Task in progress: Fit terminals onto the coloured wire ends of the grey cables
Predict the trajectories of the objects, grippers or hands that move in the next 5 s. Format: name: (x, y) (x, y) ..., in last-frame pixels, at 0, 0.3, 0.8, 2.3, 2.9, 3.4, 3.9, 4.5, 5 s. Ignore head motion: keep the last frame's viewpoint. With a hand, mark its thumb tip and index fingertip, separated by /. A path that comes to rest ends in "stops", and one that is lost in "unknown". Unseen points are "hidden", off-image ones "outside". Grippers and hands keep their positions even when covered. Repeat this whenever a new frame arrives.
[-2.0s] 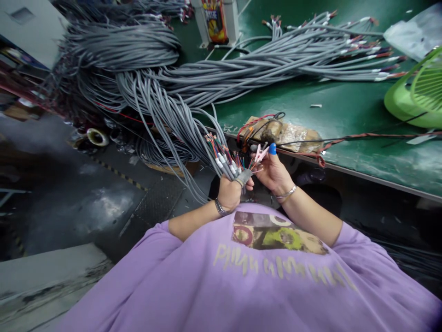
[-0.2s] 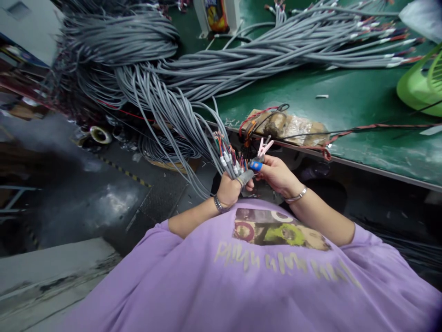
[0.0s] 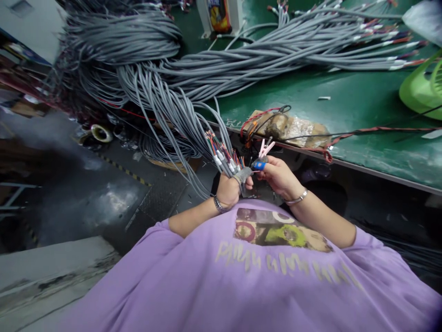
bundle of grey cables with coloured wire ends: (206, 146) (206, 145) (212, 144) (209, 144) (209, 145) (205, 146) (215, 148) (210, 147) (208, 143)
left hand: (252, 167)/(249, 176) (253, 166)/(252, 174) (258, 165)/(255, 173) (259, 162)/(255, 174) (260, 162)/(255, 173) (253, 169)/(250, 180) (265, 179)/(256, 187) (256, 172)/(252, 182) (258, 168)/(253, 175)
right hand: (253, 165)/(261, 169) (276, 139)/(265, 154) (274, 136)/(261, 145) (269, 139)/(265, 146) (268, 138)/(265, 145) (275, 148)/(260, 159) (258, 169)/(259, 172) (253, 167)/(259, 172) (272, 141)/(263, 154)

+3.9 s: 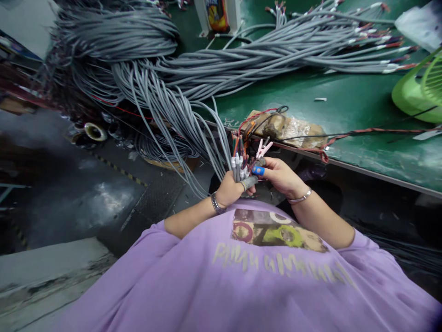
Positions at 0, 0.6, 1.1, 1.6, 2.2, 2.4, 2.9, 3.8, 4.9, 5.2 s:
bundle of grey cables with coloured wire ends: (213, 148) (208, 147) (205, 143) (210, 142) (209, 142) (206, 144) (206, 144) (203, 144) (202, 157) (205, 154)
left hand: (262, 179)/(253, 187) (253, 172)/(250, 182) (255, 168)/(250, 175) (259, 166)/(254, 172) (257, 166)/(252, 173) (256, 170)/(251, 175) (257, 164)/(252, 173) (250, 170)/(246, 174) (257, 181)/(254, 178) (259, 190)/(253, 184)
right hand: (255, 169)/(256, 172) (251, 167)/(256, 172) (270, 142)/(260, 154) (272, 136)/(258, 149) (276, 132)/(259, 148) (280, 132)/(257, 149) (275, 133)/(258, 149) (267, 156)/(261, 164) (264, 185)/(262, 175) (246, 176)/(251, 174)

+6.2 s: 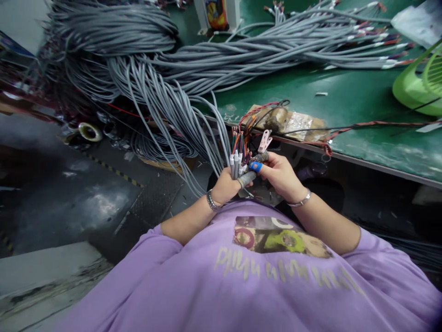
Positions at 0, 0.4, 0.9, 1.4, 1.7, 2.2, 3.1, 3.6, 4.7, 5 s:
left hand: (260, 176)/(251, 179) (255, 163)/(250, 169) (261, 170)/(251, 175) (258, 169)/(251, 175) (258, 168)/(252, 175) (259, 171)/(251, 179) (255, 168)/(250, 175) (254, 166)/(250, 174) (252, 164)/(249, 171) (250, 163)/(247, 170)

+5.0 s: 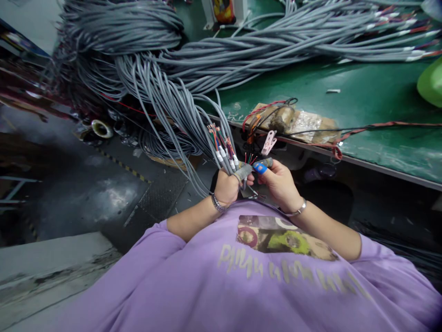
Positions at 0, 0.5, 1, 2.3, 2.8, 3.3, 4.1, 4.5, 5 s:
bundle of grey cables with coloured wire ends: (207, 140) (207, 140) (213, 136) (213, 138) (213, 132) (214, 132) (213, 136) (214, 137) (210, 136)
left hand: (252, 165)/(250, 171) (253, 164)/(249, 170) (261, 168)/(254, 172) (263, 168)/(255, 173) (264, 161)/(256, 167) (266, 161)/(257, 167) (266, 161)/(259, 168) (265, 160)/(257, 169) (259, 163)/(252, 167)
right hand: (255, 165)/(259, 168) (254, 172)/(259, 173) (278, 136)/(266, 153) (281, 126)/(260, 143) (280, 127)/(264, 141) (280, 127)/(265, 140) (277, 131)/(263, 144) (279, 128)/(265, 139) (273, 132)/(266, 142)

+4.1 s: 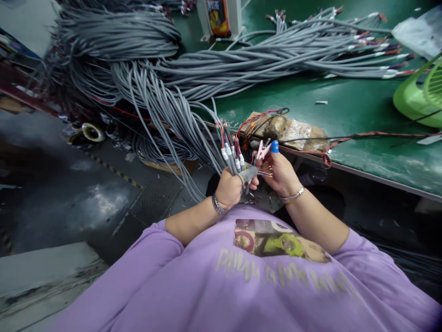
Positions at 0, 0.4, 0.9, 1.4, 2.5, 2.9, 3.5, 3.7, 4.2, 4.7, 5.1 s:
left hand: (261, 168)/(254, 174) (260, 167)/(253, 175) (254, 169)/(247, 173) (260, 165)/(253, 172) (256, 163)/(249, 169) (258, 163)/(250, 172) (257, 163)/(250, 174) (258, 164)/(252, 174) (253, 169)/(247, 176) (255, 175)/(250, 183) (257, 173)/(252, 182)
right hand: (271, 139)/(258, 151) (273, 136)/(260, 146) (267, 140)/(260, 149) (274, 135)/(256, 151) (274, 136)/(261, 146) (267, 137)/(260, 147) (271, 137)/(261, 148) (269, 136)/(260, 148) (276, 139)/(260, 151) (251, 173)/(254, 172) (253, 169)/(257, 171)

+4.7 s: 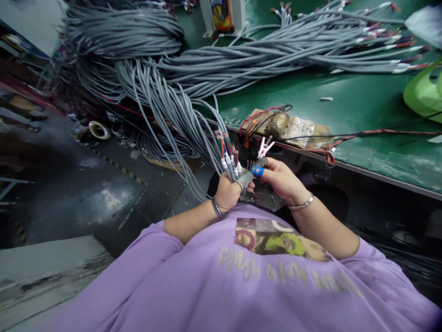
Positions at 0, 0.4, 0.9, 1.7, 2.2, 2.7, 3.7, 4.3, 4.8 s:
bundle of grey cables with coloured wire ends: (209, 148) (211, 144) (210, 145) (211, 145) (208, 145) (210, 145) (208, 145) (210, 139) (211, 140)
left hand: (256, 172)/(251, 180) (258, 171)/(253, 179) (256, 171)/(251, 178) (259, 176)/(252, 181) (252, 171)/(247, 175) (254, 172)/(250, 177) (254, 170)/(249, 178) (262, 162)/(256, 170) (261, 163)/(255, 172)
right hand: (251, 171)/(255, 170) (254, 167)/(258, 168) (262, 165)/(256, 170) (263, 158)/(268, 160) (259, 168)/(255, 169) (252, 171)/(257, 171) (257, 162)/(264, 168) (277, 129)/(259, 148) (280, 128)/(261, 148)

